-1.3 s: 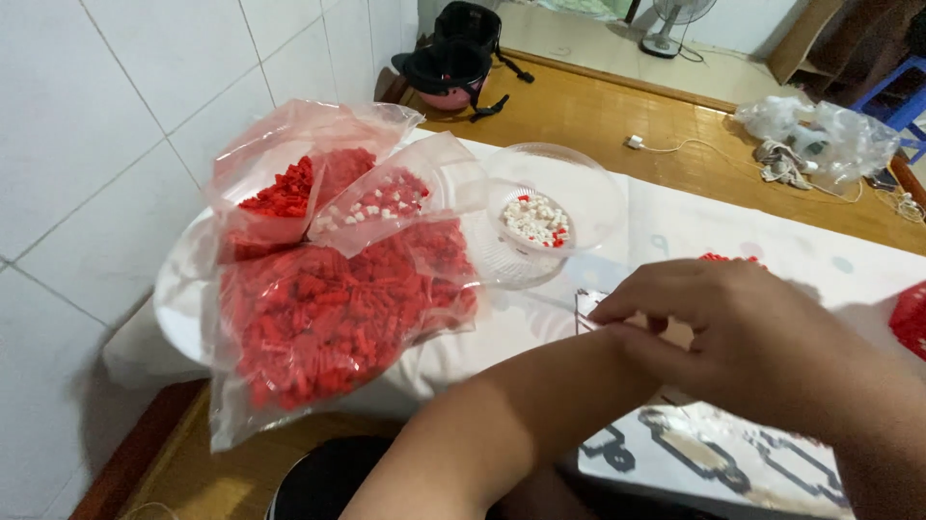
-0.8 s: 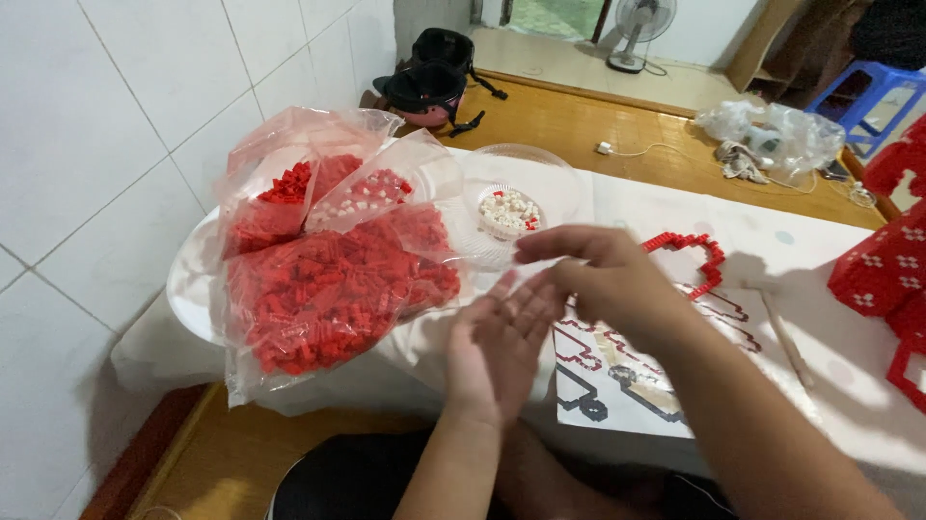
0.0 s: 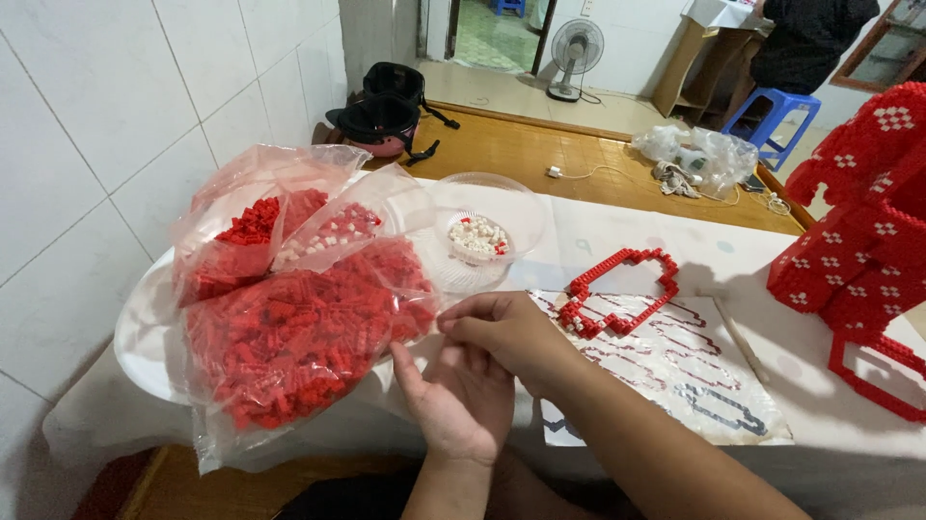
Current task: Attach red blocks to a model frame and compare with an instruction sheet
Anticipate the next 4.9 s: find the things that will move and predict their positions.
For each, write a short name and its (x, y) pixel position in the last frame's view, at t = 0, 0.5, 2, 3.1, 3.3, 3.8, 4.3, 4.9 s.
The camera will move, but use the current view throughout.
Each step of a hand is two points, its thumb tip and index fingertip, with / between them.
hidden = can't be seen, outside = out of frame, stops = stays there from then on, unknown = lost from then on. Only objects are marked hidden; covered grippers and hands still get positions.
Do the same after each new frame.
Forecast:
left hand: (395, 342)/(460, 321) (399, 339)/(465, 308) (422, 330)/(459, 293) (421, 333)/(461, 296) (420, 332)/(472, 295) (422, 331)/(468, 301) (427, 334)/(475, 304) (452, 339)/(479, 321)
right hand: (444, 328)/(438, 327) (451, 325)/(432, 301) (451, 366)/(424, 324) (462, 360)/(435, 330) (477, 355)/(453, 337) (486, 352)/(470, 340) (488, 359)/(469, 322) (503, 354)/(486, 321)

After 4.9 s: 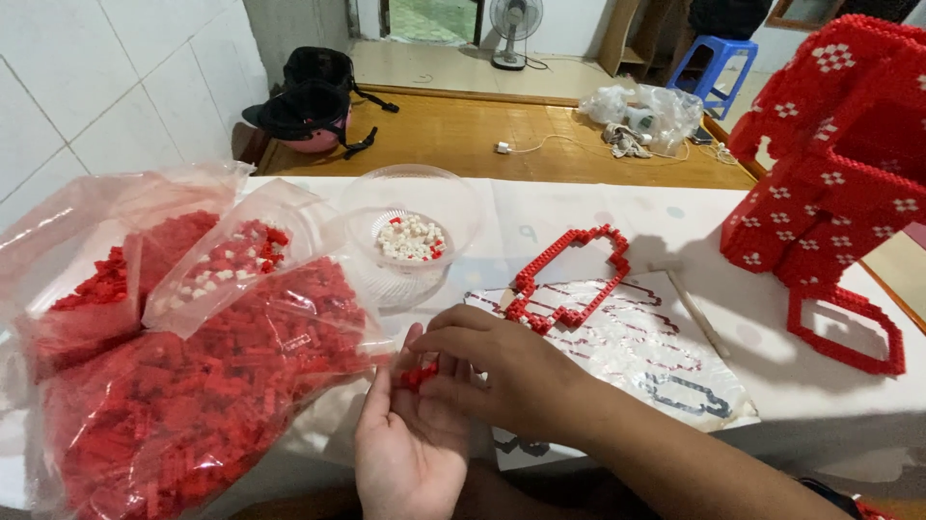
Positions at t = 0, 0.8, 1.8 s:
left hand: (381, 368)/(410, 343) (367, 376)/(398, 345) (363, 373)/(395, 337)
right hand: (431, 386)/(407, 351) (399, 399)/(334, 365) (402, 395)/(372, 372)

